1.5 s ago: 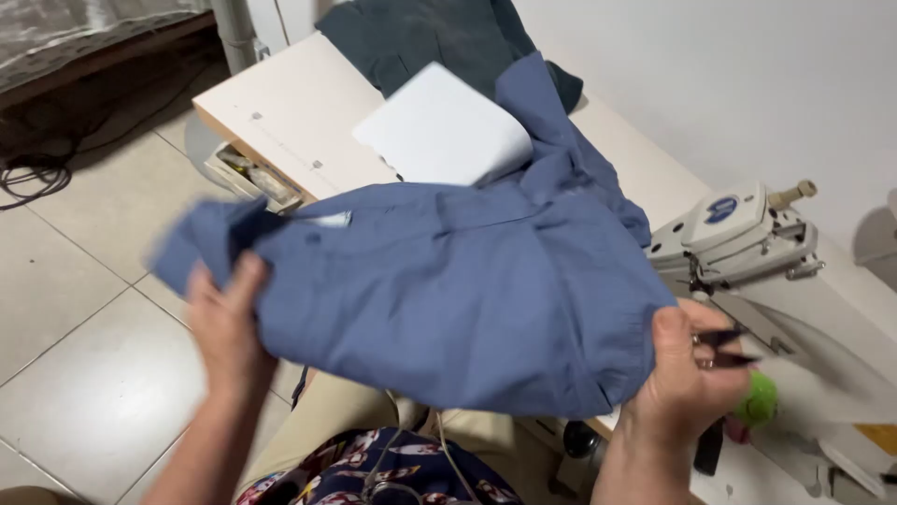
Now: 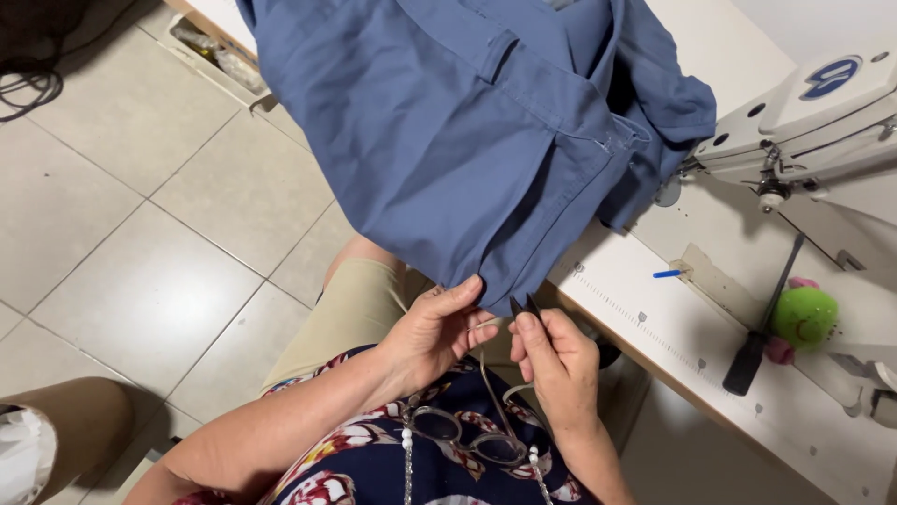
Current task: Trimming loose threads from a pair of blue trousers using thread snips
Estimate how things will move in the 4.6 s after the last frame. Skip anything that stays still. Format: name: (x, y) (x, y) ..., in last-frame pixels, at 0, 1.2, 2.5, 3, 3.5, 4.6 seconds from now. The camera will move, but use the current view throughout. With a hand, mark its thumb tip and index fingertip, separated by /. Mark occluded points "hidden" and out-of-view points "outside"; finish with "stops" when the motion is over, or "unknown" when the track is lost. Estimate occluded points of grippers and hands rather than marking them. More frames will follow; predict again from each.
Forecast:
blue trousers: (469, 140) (469, 131) (462, 121) (461, 119) (459, 115) (453, 109)
black thread snips: (524, 309) (520, 307) (514, 304) (520, 305) (534, 298) (606, 285)
left hand: (480, 283)/(489, 291) (495, 292)/(483, 303) (493, 288)/(484, 262) (498, 281)/(484, 295) (511, 281)/(496, 302) (479, 332)/(448, 341)
right hand: (524, 317)/(512, 339) (513, 317)/(509, 340) (501, 306)/(495, 328) (509, 312)/(499, 308) (521, 299)/(513, 322) (599, 288)/(590, 288)

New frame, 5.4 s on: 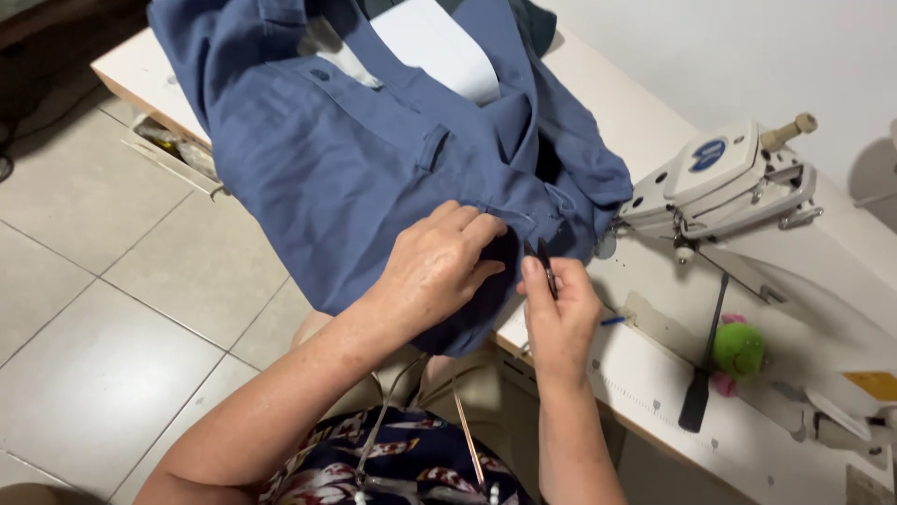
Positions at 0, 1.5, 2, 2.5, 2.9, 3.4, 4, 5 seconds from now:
blue trousers: (392, 161) (648, 4) (536, 223) (526, 232) (524, 270) (522, 283) (527, 277) (534, 282)
black thread snips: (545, 269) hidden hidden hidden (601, 406) (519, 419) (520, 409) (538, 402)
left hand: (495, 271)/(494, 235) outside/(440, 43) (468, 279)/(462, 298) (586, 356)/(554, 362) (522, 373)/(493, 390) (508, 383)/(492, 396) (515, 388)/(504, 400) (537, 398)/(512, 402)

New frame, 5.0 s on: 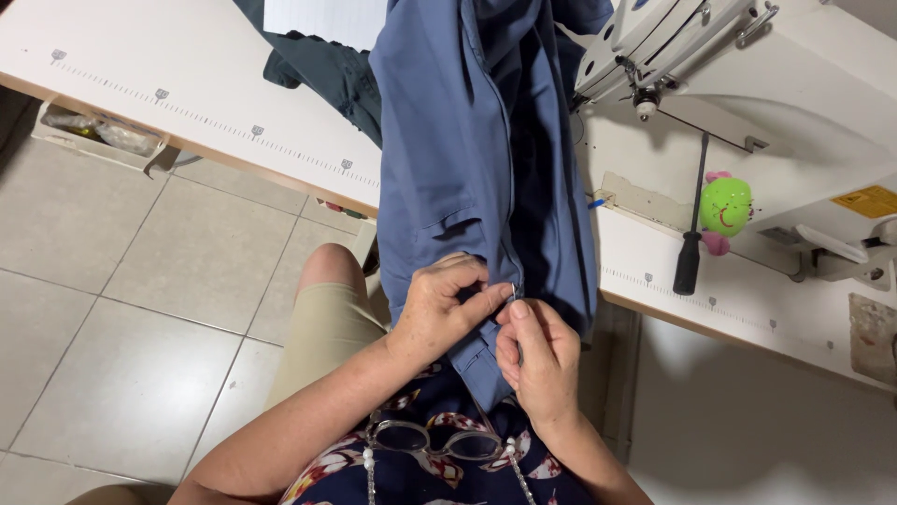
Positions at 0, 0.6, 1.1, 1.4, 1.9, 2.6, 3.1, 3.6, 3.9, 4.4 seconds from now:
blue trousers: (488, 175) (487, 172) (484, 174) (484, 169) (480, 166) (467, 159) (465, 162) stops
black thread snips: (514, 293) (522, 305) (516, 305) (517, 301) (514, 301) (523, 294) (524, 280) (525, 274) (530, 292) (530, 299)
left hand: (509, 287)/(487, 298) (501, 290)/(461, 303) (504, 293)/(472, 297) (506, 292)/(464, 307) (496, 299)/(471, 309) (498, 277)/(459, 296) (500, 278)/(464, 297) (503, 280)/(470, 297) (500, 273)/(474, 290) (499, 275)/(467, 294)
right hand: (517, 305)/(501, 324) (527, 300)/(504, 325) (523, 302)/(509, 327) (520, 309)/(507, 328) (517, 309)/(511, 330) (532, 292)/(513, 319) (530, 289)/(524, 298) (530, 284)/(532, 322) (540, 277)/(521, 313) (546, 273)/(524, 311)

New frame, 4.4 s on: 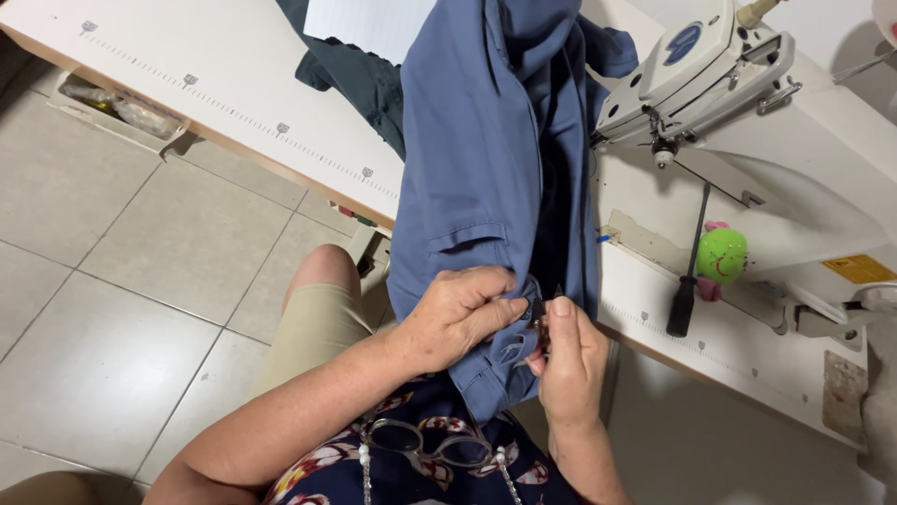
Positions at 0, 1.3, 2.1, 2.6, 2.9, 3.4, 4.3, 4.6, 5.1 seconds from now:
blue trousers: (498, 189) (496, 193) (498, 189) (491, 184) (490, 187) (505, 180) (492, 141) (481, 134) (482, 135)
black thread snips: (544, 325) (539, 339) (533, 318) (548, 334) (519, 324) (508, 344) (539, 240) (536, 224) (528, 240)
left hand: (522, 301)/(488, 315) (515, 305)/(477, 322) (515, 310)/(474, 327) (493, 297)/(457, 319) (485, 313)/(463, 320) (531, 177)/(441, 133) (485, 171)/(439, 144) (483, 204)/(467, 230) (484, 203)/(459, 226)
right hand: (562, 302)/(536, 336) (545, 311)/(533, 352) (535, 314)/(541, 355) (559, 346)/(532, 352) (505, 307)/(506, 289) (491, 322)/(494, 309) (511, 228)/(509, 237) (508, 221)/(506, 227) (501, 220)/(500, 227)

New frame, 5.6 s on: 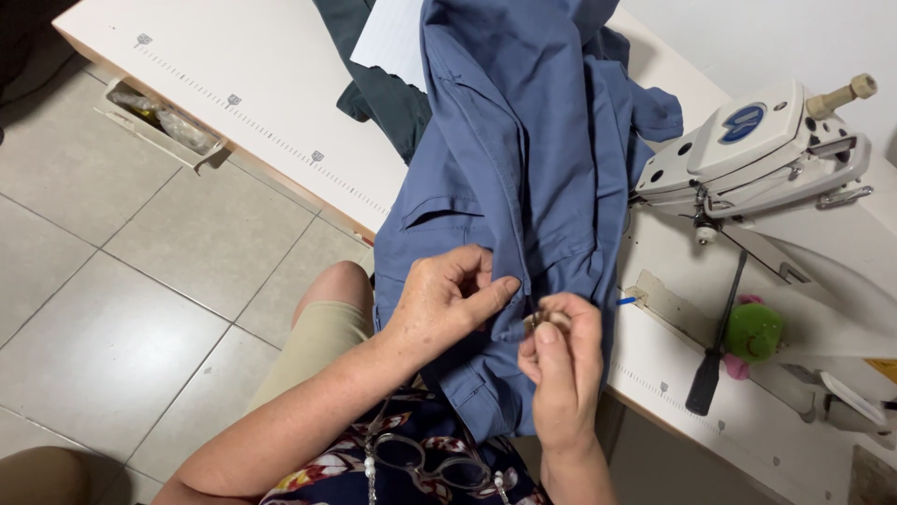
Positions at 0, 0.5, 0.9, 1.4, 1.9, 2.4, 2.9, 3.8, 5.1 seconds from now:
black thread snips: (541, 317) (530, 303) (527, 291) (526, 287) (525, 283) (529, 288) (522, 289) (533, 292) (521, 298)
left hand: (511, 281)/(479, 297) (509, 285)/(478, 298) (513, 289)/(480, 298) (501, 295)/(475, 304) (502, 295)/(461, 302) (518, 284)/(488, 284) (509, 286)/(473, 298) (508, 282)/(488, 287) (504, 270)/(480, 283)
right hand: (540, 327)/(540, 304) (538, 315)/(532, 303) (529, 305)/(527, 299) (532, 297)/(530, 298) (530, 297)/(530, 295) (540, 296)/(530, 295) (529, 299)/(525, 301) (541, 308)/(531, 309) (533, 294)/(519, 311)

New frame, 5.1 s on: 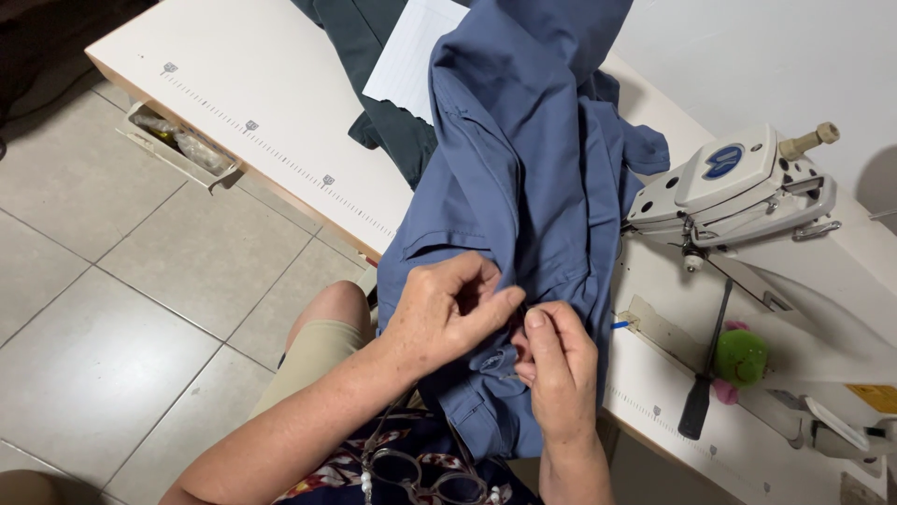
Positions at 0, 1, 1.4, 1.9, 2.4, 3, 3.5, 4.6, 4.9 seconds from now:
black thread snips: (524, 317) (520, 304) (522, 304) (524, 300) (527, 303) (526, 293) (528, 296) (546, 302) (521, 314)
left hand: (510, 290)/(487, 302) (502, 283)/(490, 297) (502, 288)/(488, 303) (505, 287)/(498, 298) (507, 289)/(500, 306) (504, 293)/(503, 304) (506, 297)/(504, 312) (488, 276)/(489, 286) (495, 255)/(477, 277)
right hand: (535, 314)/(522, 330) (525, 315)/(520, 317) (528, 310)/(513, 328) (531, 306)/(517, 329) (535, 310)/(519, 324) (534, 303)/(516, 331) (535, 302)/(519, 330) (523, 283)/(524, 281) (503, 292)/(502, 295)

